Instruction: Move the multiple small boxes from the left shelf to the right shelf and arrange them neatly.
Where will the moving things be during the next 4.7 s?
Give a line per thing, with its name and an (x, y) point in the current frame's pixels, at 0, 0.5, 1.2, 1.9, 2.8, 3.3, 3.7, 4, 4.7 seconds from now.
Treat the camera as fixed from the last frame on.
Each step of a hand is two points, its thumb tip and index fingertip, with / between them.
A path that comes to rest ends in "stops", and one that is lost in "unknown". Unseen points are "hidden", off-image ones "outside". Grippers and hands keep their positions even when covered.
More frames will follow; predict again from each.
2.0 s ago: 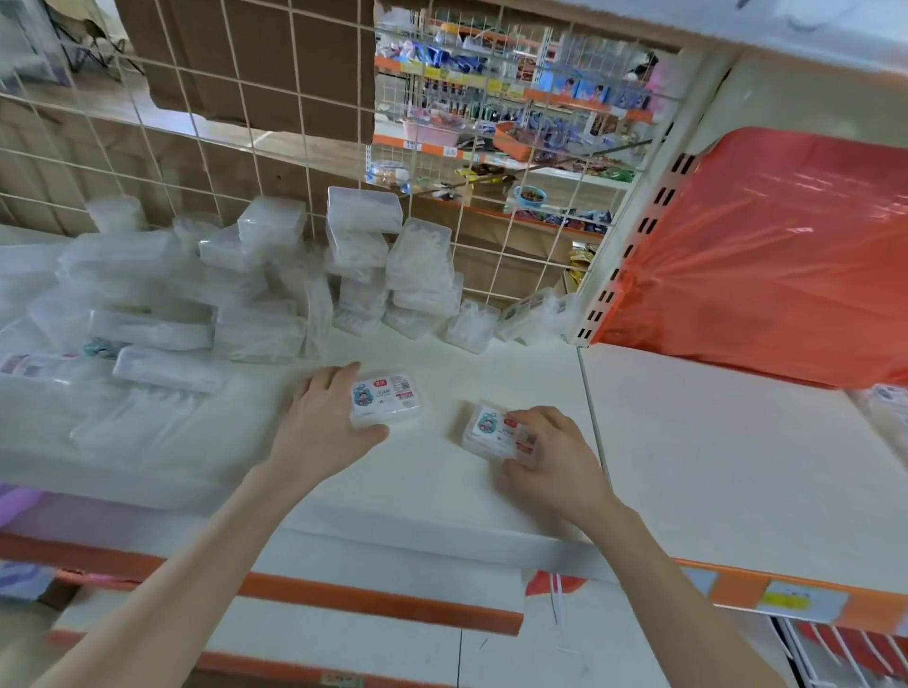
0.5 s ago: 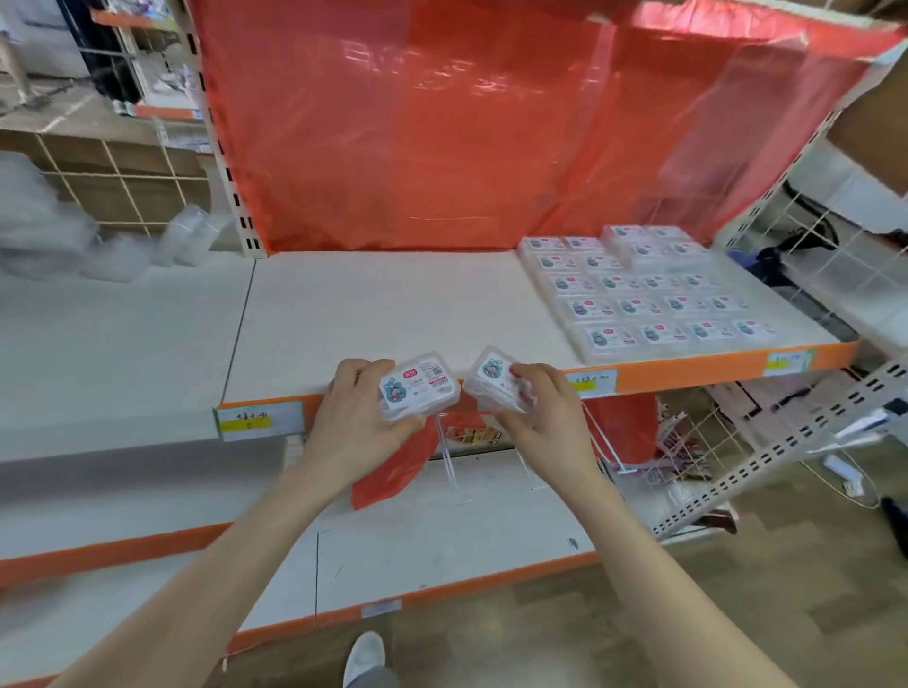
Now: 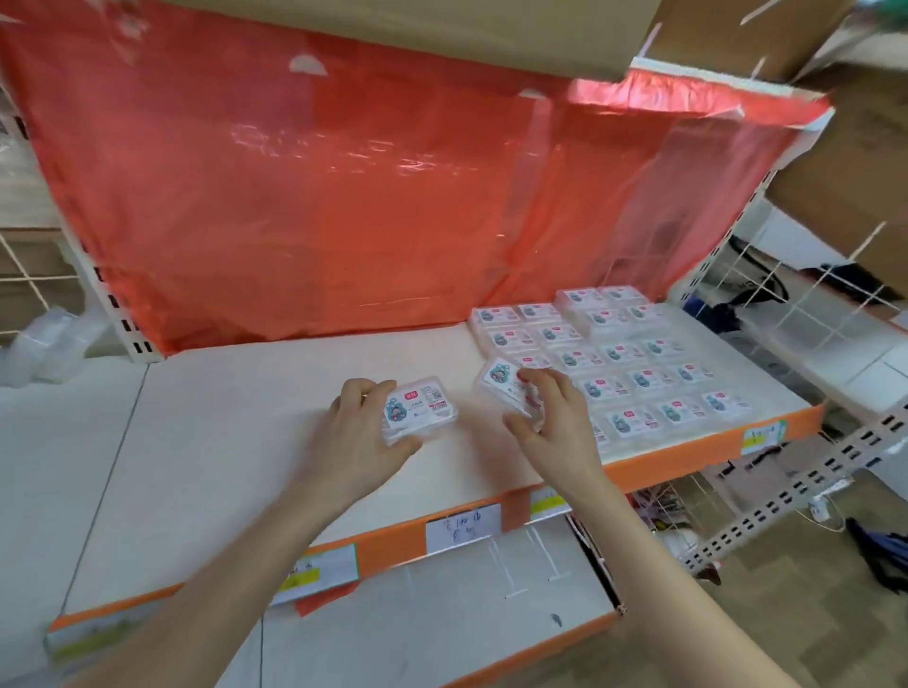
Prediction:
small clear labeled plastic box: (417, 409) (462, 380) (472, 378) (472, 378) (472, 378) (472, 378) (472, 378) (476, 376) (514, 323)
small clear labeled plastic box: (511, 386) (545, 348) (551, 318) (556, 316) (544, 302) stops
left hand: (416, 436)/(392, 376) (456, 400)/(438, 355) (554, 364)/(529, 338) (546, 367)/(526, 342) (546, 369)/(525, 341) (547, 368)/(526, 343) (524, 352)/(503, 323) (478, 377)/(451, 349) (517, 336)/(492, 295)
right hand: (510, 417)/(518, 374) (560, 369)/(556, 332) (566, 334)/(554, 306) (548, 350)/(535, 316) (535, 331)/(528, 305) (536, 329)/(529, 307) (537, 329)/(530, 309) (537, 329)/(530, 308) (551, 352)/(544, 335)

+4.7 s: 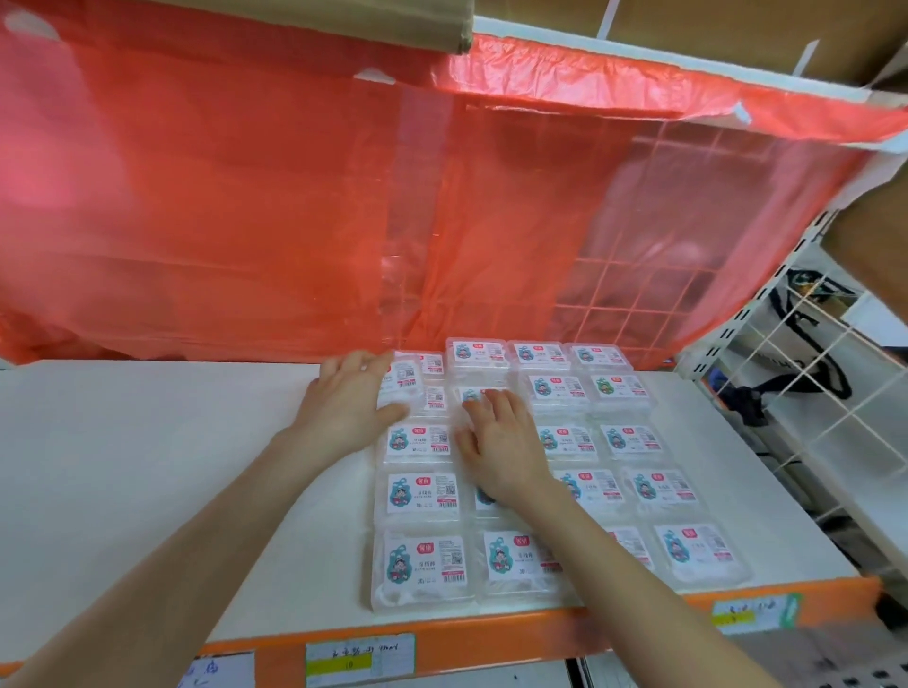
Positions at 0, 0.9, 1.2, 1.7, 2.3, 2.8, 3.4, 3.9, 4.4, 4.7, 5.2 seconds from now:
small clear labeled plastic box: (394, 382) (412, 360) (413, 354) (410, 354) (410, 354) hidden hidden hidden hidden hidden hidden
left hand: (406, 397)/(390, 340) (440, 409)/(422, 361) (440, 402)/(422, 356) (428, 405)/(413, 362) (92, 516)/(62, 471) outside outside outside outside outside outside
right hand: (460, 423)/(465, 396) (460, 427)/(465, 407) (461, 426)/(467, 405) (457, 426)/(463, 405) (133, 511)/(152, 467) outside outside outside outside outside outside

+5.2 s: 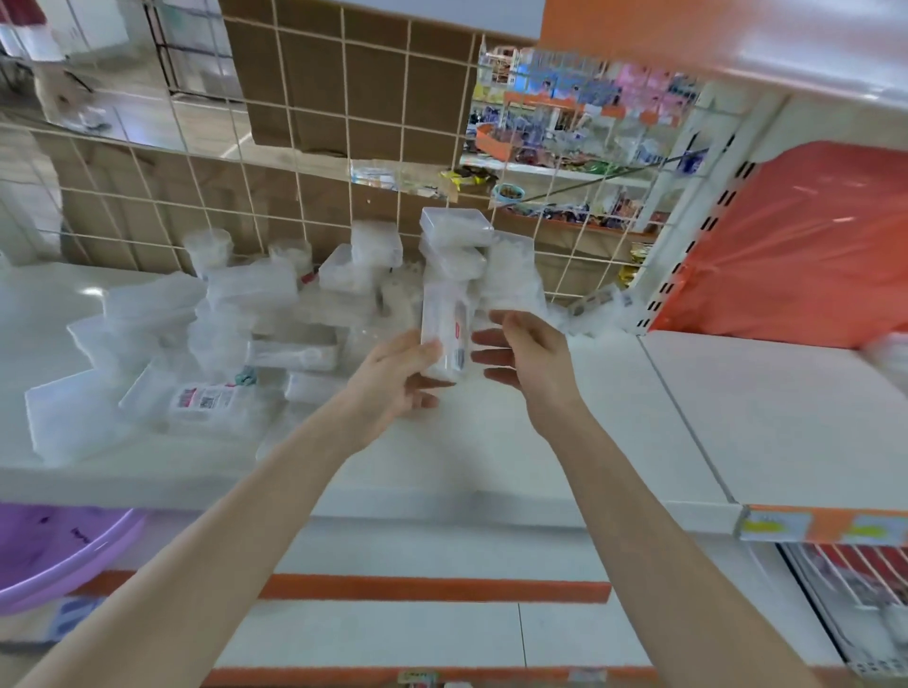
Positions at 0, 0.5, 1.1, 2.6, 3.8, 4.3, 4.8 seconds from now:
small clear labeled plastic box: (445, 331) (439, 347) (424, 358) (425, 432) stops
small clear labeled plastic box: hidden hidden hidden (379, 341) (390, 357) (407, 353) (458, 358)
left hand: (445, 348)/(454, 338) (420, 344)/(452, 353) (449, 402)/(455, 351) (377, 384)/(374, 348) (380, 395)/(359, 320) (418, 394)/(376, 325) (457, 449)/(414, 367)
right hand: (505, 319)/(486, 316) (480, 329)/(479, 308) (434, 403)/(443, 340) (409, 342)/(405, 309) (407, 394)/(408, 326) (438, 359)/(455, 309) (458, 355)/(456, 336)

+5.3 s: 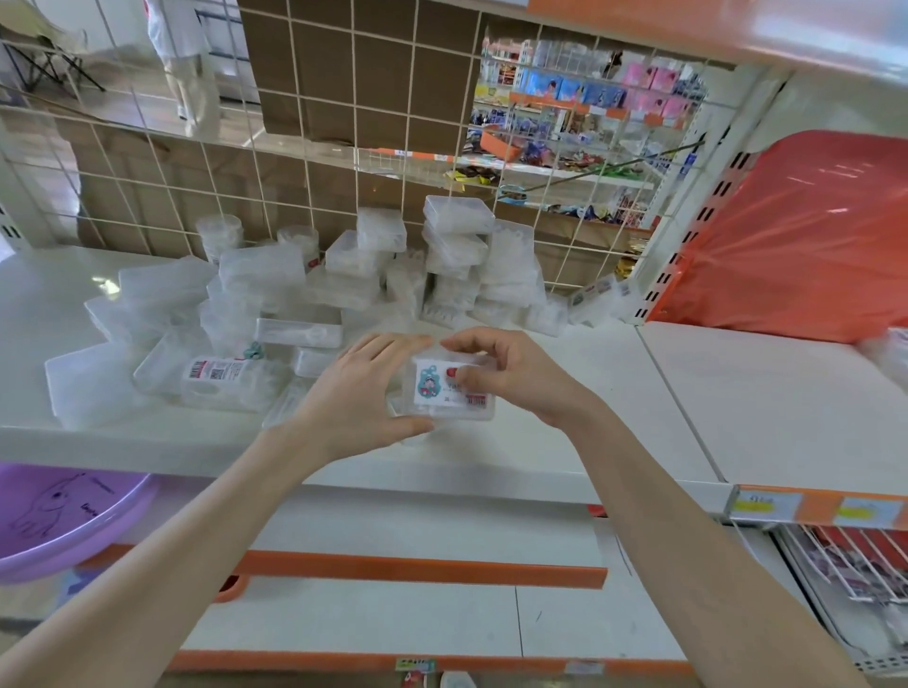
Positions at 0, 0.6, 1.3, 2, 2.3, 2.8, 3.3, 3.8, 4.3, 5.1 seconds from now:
small clear labeled plastic box: (432, 407) (440, 408) (601, 441) (896, 522) outside outside outside outside outside outside
small clear labeled plastic box: (447, 387) (516, 413) (672, 454) outside outside outside outside outside outside outside
left hand: (433, 415)/(431, 329) (449, 440)/(439, 374) (593, 468)/(597, 423) (904, 552)/(873, 504) outside outside outside outside outside outside
right hand: (445, 376)/(436, 344) (507, 441)/(516, 382) (681, 480)/(682, 441) outside outside outside outside outside outside outside

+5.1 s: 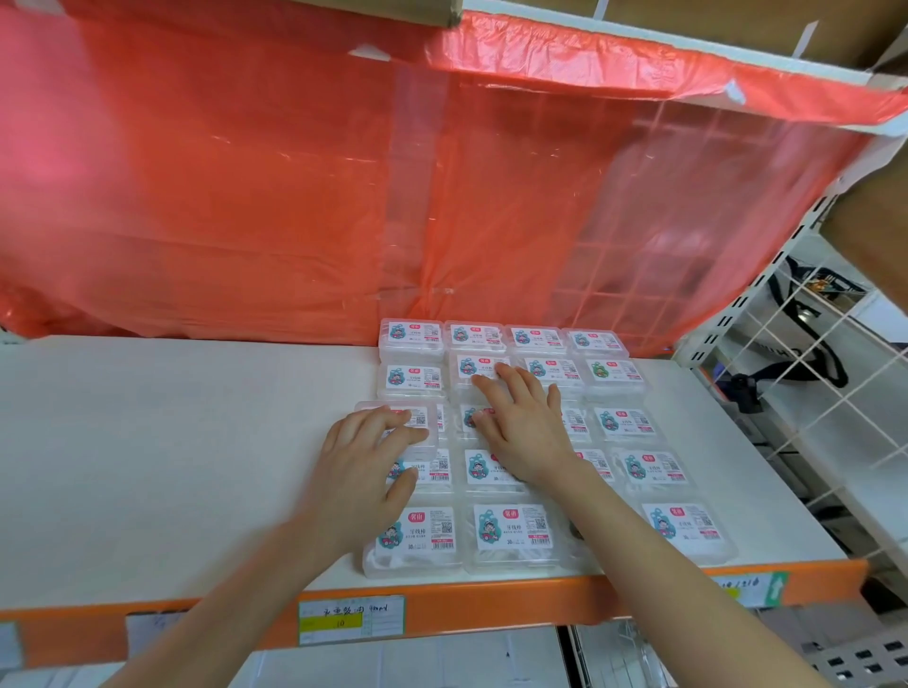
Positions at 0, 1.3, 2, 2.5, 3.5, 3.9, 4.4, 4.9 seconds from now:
small clear labeled plastic box: (399, 424) (408, 381) (413, 370) stops
left hand: (405, 474)/(415, 440) (436, 416)/(439, 368) (431, 419)/(428, 369) (421, 417)/(419, 369) outside outside outside outside
right hand: (476, 409)/(474, 372) (476, 441)/(474, 410) (477, 441)/(474, 412) (474, 441)/(471, 413) outside outside outside outside

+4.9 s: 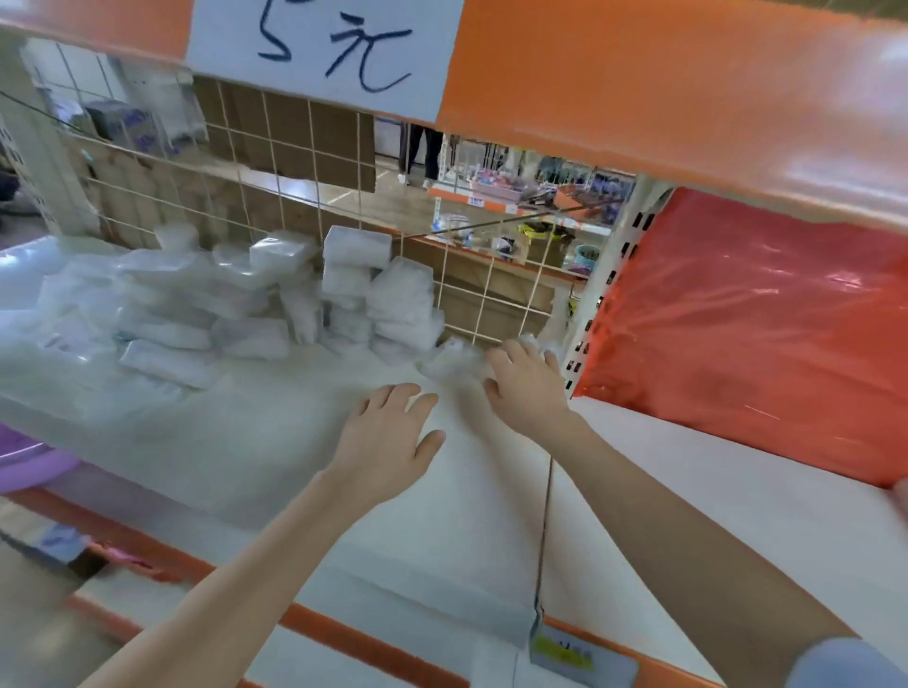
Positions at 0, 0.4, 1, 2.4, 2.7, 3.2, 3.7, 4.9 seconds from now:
small clear labeled plastic box: (505, 362) (501, 362) (476, 418) (406, 421) (407, 422) (430, 439) (575, 540) outside
small clear labeled plastic box: (530, 371) (530, 371) (530, 371) (516, 381) (508, 395) (524, 460) (695, 591) outside
left hand: (441, 422)/(437, 382) (418, 397)/(424, 365) (431, 415)/(441, 381) (398, 432)/(408, 383) (398, 433)/(408, 384) (417, 454)/(429, 407) (561, 558)/(570, 495) outside
right hand: (489, 375)/(490, 355) (527, 384)/(508, 350) (498, 474)/(488, 435) (519, 400)/(516, 361) (517, 414)/(514, 378) (529, 489)/(546, 444) (691, 627)/(707, 567) outside

